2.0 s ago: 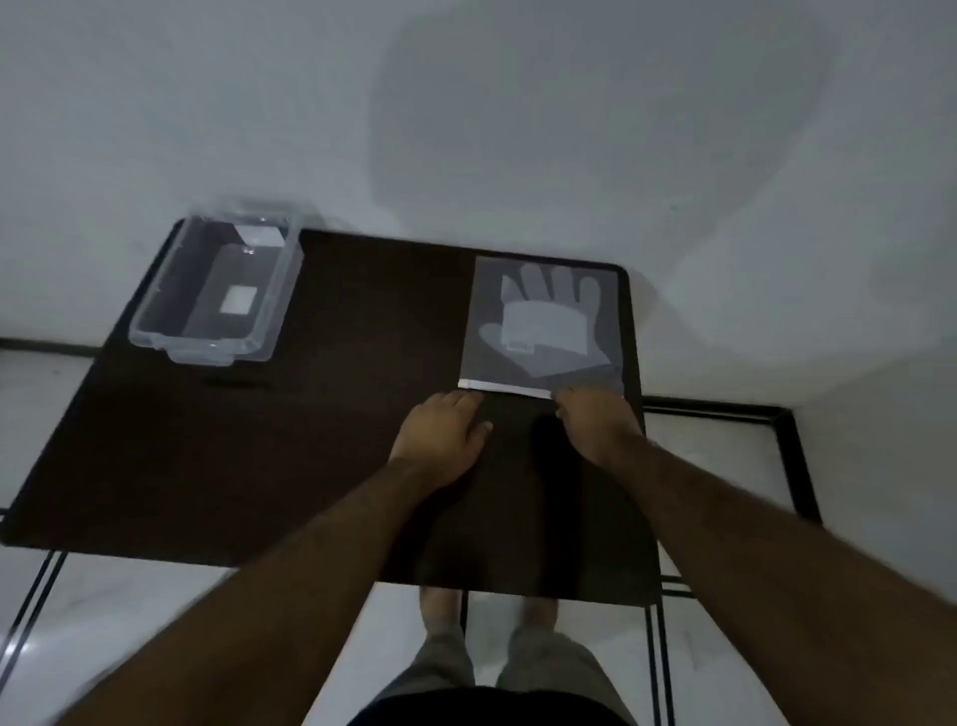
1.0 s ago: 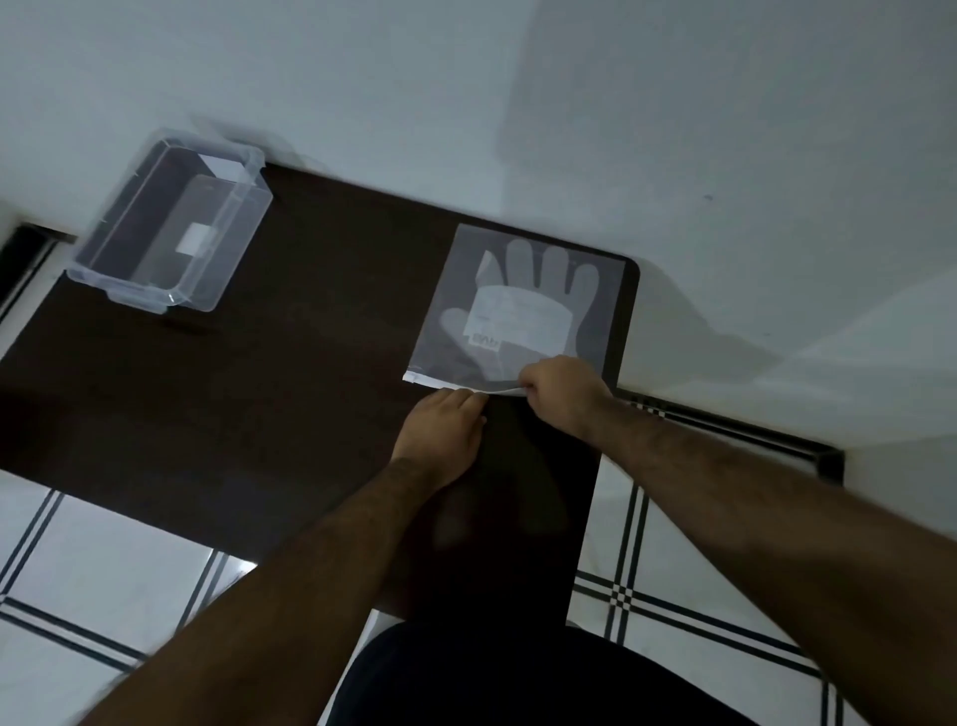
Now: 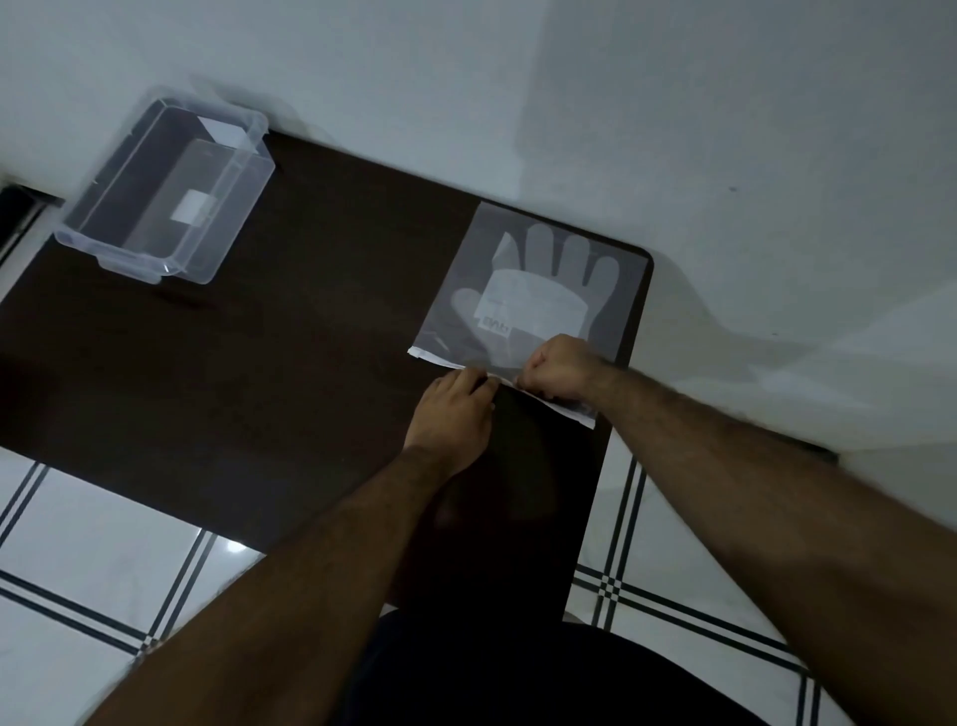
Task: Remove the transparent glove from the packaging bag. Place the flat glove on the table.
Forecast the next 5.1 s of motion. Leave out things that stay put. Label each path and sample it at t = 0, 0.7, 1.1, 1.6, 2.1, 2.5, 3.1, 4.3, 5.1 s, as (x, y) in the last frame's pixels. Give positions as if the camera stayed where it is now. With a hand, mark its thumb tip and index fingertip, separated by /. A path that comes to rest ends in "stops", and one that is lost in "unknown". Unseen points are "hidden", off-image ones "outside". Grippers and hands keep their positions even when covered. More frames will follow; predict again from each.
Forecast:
transparent plastic glove: (534, 305) (534, 305) (534, 305) (537, 296) (528, 303) (521, 305) (509, 323) (430, 492) (441, 486)
left hand: (486, 406)/(490, 382) (489, 381)/(490, 382) (494, 358)/(495, 362) (509, 347)/(503, 352) (486, 370)/(484, 366) (483, 358)/(483, 368) (473, 395)/(469, 403) (355, 583)/(361, 565) (384, 460)/(394, 400)
right hand: (518, 385)/(526, 386) (520, 325)/(524, 338) (528, 312)/(531, 325) (528, 313)/(530, 326) (519, 325)/(532, 302) (519, 332)/(530, 304) (525, 341)/(531, 296) (398, 529)/(403, 486) (385, 570)/(391, 509)

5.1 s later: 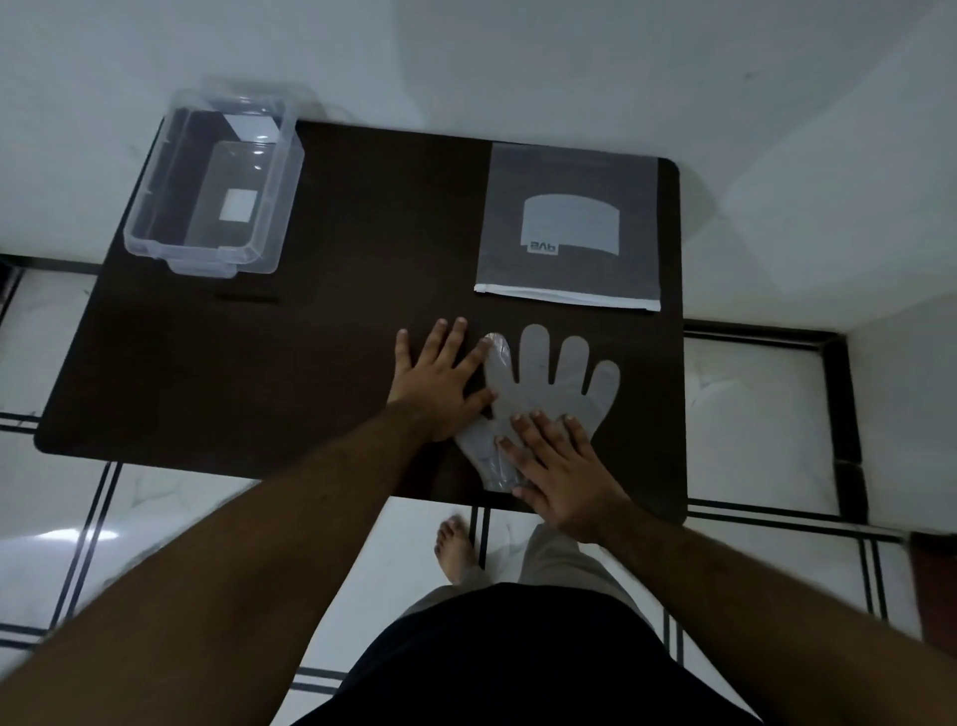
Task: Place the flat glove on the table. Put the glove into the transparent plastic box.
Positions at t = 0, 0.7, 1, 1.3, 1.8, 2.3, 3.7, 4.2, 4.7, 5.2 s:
transparent plastic glove: (538, 410) (542, 409) (542, 410) (542, 410) (542, 411) (541, 413) (531, 428) (525, 427) (510, 410) (528, 419)
transparent plastic glove: hidden hidden hidden hidden hidden hidden hidden hidden (543, 424) (521, 438)
left hand: (494, 387)/(483, 336) (500, 398)/(491, 339) (500, 389)/(490, 332) (500, 392)/(494, 331) (492, 388)/(484, 327) (496, 395)/(485, 334) (458, 490)/(472, 500) (483, 474)/(483, 471) (471, 481)/(474, 482) (496, 457)/(505, 446)
right hand: (517, 486)/(506, 434) (518, 487)/(508, 433) (517, 489)/(508, 435) (517, 489)/(508, 434) (517, 488)/(509, 430) (517, 492)/(509, 433) (503, 485)/(507, 489) (501, 476)/(504, 475) (543, 409)/(535, 409) (549, 413)/(541, 413)

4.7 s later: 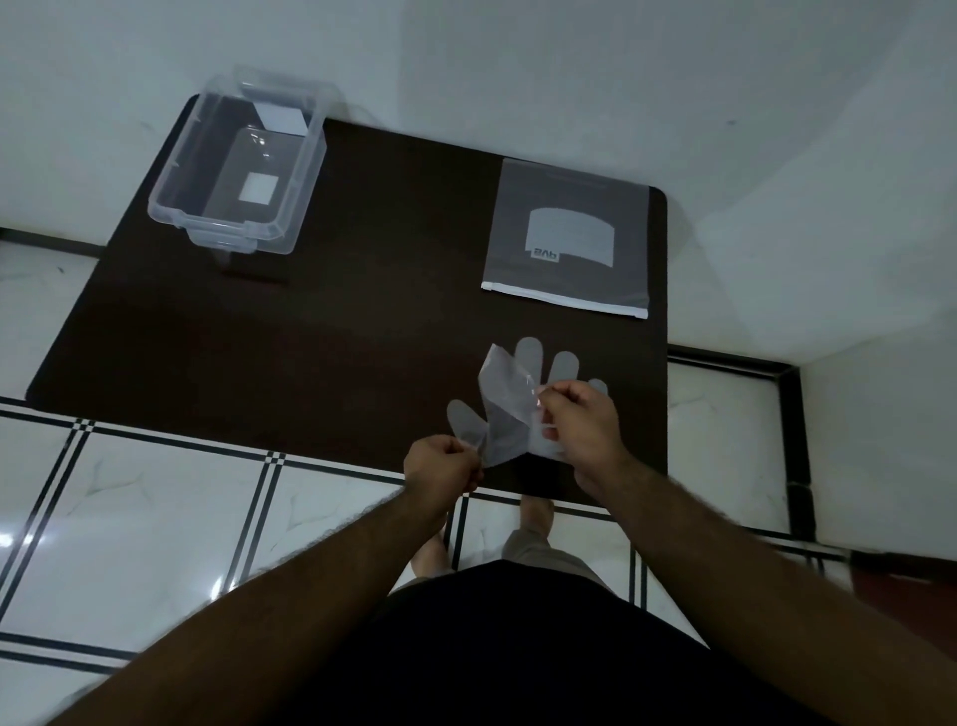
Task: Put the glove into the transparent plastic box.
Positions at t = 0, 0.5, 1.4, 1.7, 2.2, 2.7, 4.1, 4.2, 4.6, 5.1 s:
transparent plastic glove: (517, 392) (534, 401) (562, 386) (579, 375) (602, 357) (647, 321) (417, 84) (385, 74) (232, 63) outside
transparent plastic glove: (538, 416) (519, 426) (513, 420) (521, 419) (528, 419) (531, 418) (512, 410) stops
left hand: (471, 462)/(475, 462) (500, 437)/(508, 428) (512, 464)/(531, 399) (514, 464)/(535, 387) (527, 457)/(564, 412) (555, 432)/(565, 383) (349, 31)/(345, 41) (312, 32)/(311, 39) outside outside
right hand: (546, 394)/(539, 394) (551, 398)/(544, 398) (592, 363)/(585, 363) (610, 345)/(601, 340) (648, 312)/(638, 309) (679, 271)/(668, 269) (464, 73)/(465, 68) (432, 43)/(434, 49) outside outside

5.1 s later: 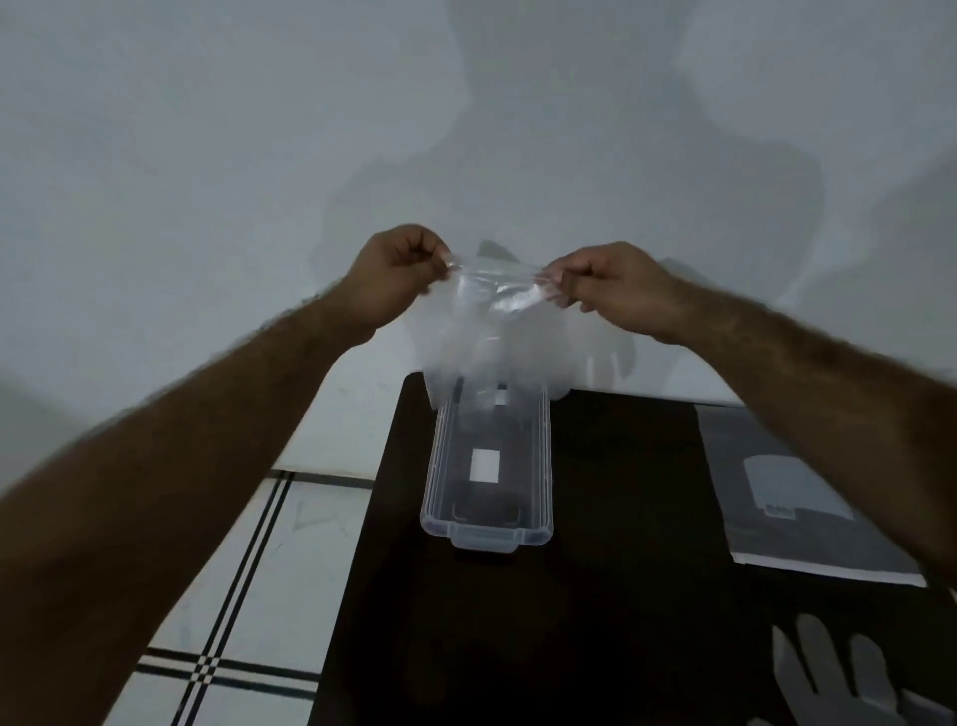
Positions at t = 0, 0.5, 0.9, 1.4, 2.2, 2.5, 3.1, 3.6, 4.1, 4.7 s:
transparent plastic glove: (498, 329) (499, 373) (501, 396) (495, 433) (490, 457) stops
transparent plastic glove: (840, 692) (840, 692) (840, 692) (840, 692) (840, 692) (840, 692) (840, 692) (840, 692) (840, 692) outside
left hand: (448, 265)/(446, 266) (443, 383)/(447, 380) (451, 435)/(456, 426) (454, 474)/(455, 474) (456, 504)/(452, 499) (458, 509)/(459, 504) (457, 492)/(463, 485) (606, 633)/(602, 620) outside outside
right hand: (558, 279)/(543, 280) (549, 405)/(534, 397) (535, 445)/(518, 435) (528, 484)/(520, 477) (522, 515)/(496, 506) (521, 516)/(503, 511) (525, 505)/(507, 497) (658, 639)/(625, 609) outside outside

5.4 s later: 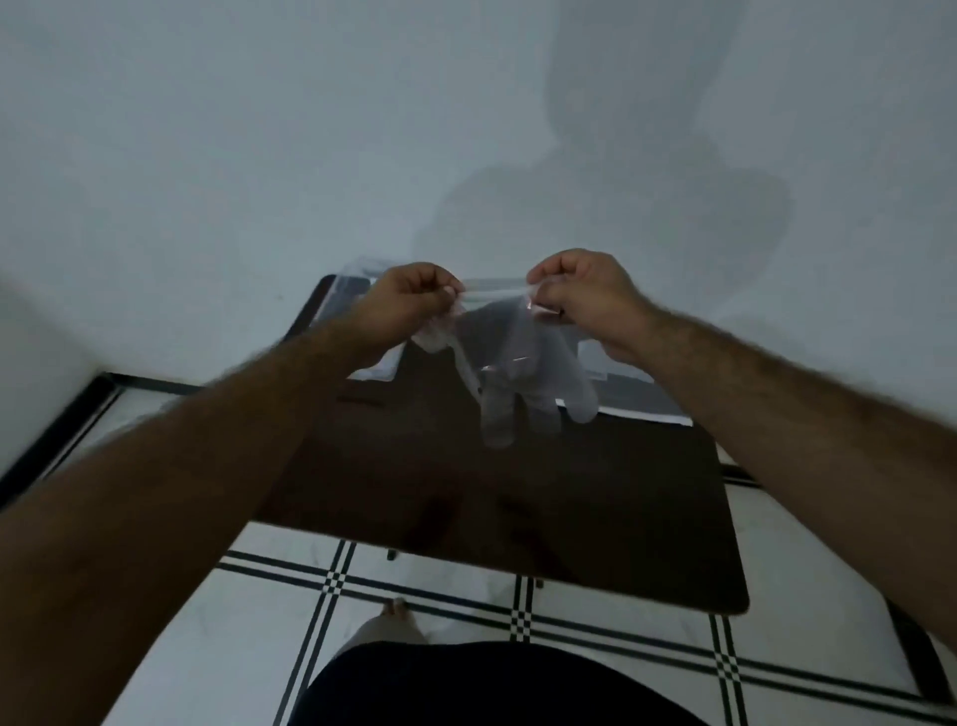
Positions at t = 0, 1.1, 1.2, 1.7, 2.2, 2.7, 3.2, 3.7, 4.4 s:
transparent plastic glove: (508, 352) (346, 221) (344, 202) (382, 233) (383, 293) (380, 324) (378, 329) (376, 330) (380, 342)
left hand: (447, 300)/(455, 301) (283, 160)/(287, 161) (271, 151)/(278, 151) (316, 253)/(326, 254) (333, 311)/(338, 314) (339, 336)/(339, 338) (341, 349)/(337, 348) (329, 356)/(335, 356) (345, 318)/(351, 317)
right hand: (536, 302)/(531, 288) (351, 162)/(347, 155) (343, 151)/(341, 144) (378, 260)/(373, 256) (393, 314)/(389, 315) (394, 346)/(391, 347) (389, 358)/(391, 360) (387, 356)/(384, 357) (383, 334)/(382, 328)

